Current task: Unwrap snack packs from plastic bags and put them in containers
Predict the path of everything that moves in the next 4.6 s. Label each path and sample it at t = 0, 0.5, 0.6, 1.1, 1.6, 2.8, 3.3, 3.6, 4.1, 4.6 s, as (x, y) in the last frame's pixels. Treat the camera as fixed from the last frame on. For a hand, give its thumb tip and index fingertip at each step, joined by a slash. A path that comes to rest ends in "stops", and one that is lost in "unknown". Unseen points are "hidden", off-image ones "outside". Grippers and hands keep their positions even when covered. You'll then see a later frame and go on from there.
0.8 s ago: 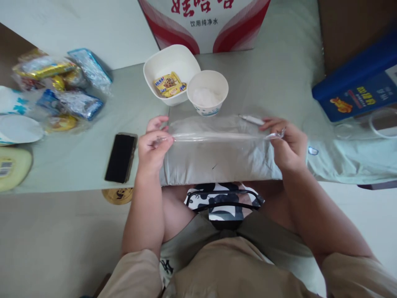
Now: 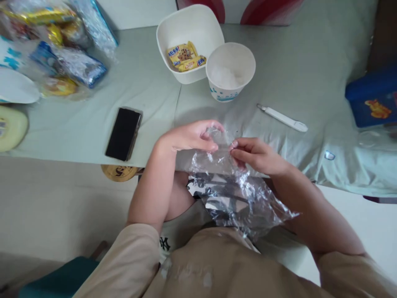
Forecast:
clear plastic bag: (239, 190) (245, 121) (246, 121) (246, 128) (239, 138) (246, 133) (241, 134) (236, 155) (243, 129) (245, 134)
left hand: (222, 149)/(223, 136) (226, 116)/(233, 110) (238, 127)/(235, 120) (230, 122)/(227, 122) (231, 125)/(223, 119) (228, 122)/(228, 115) (225, 134)/(226, 122) (235, 135)/(238, 116) (240, 129)/(236, 125) (243, 128)/(234, 122)
right hand: (225, 155)/(231, 158) (256, 115)/(254, 124) (257, 116)/(253, 121) (259, 127)/(258, 129) (263, 122)/(256, 119) (279, 117)/(269, 125) (271, 116)/(257, 120) (241, 153)/(242, 154) (245, 132)/(247, 129) (251, 129)/(256, 128)

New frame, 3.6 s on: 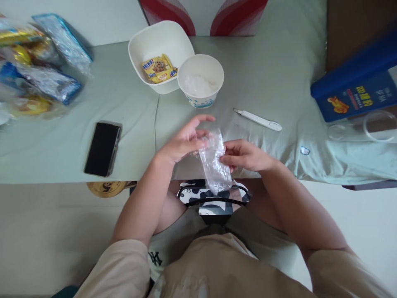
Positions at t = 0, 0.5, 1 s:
clear plastic bag: (215, 161) (220, 135) (222, 140)
left hand: (210, 143)/(214, 123) (218, 136)/(215, 131) (218, 135)/(212, 129)
right hand: (218, 159)/(221, 160) (221, 139)/(224, 134) (225, 135)/(232, 133)

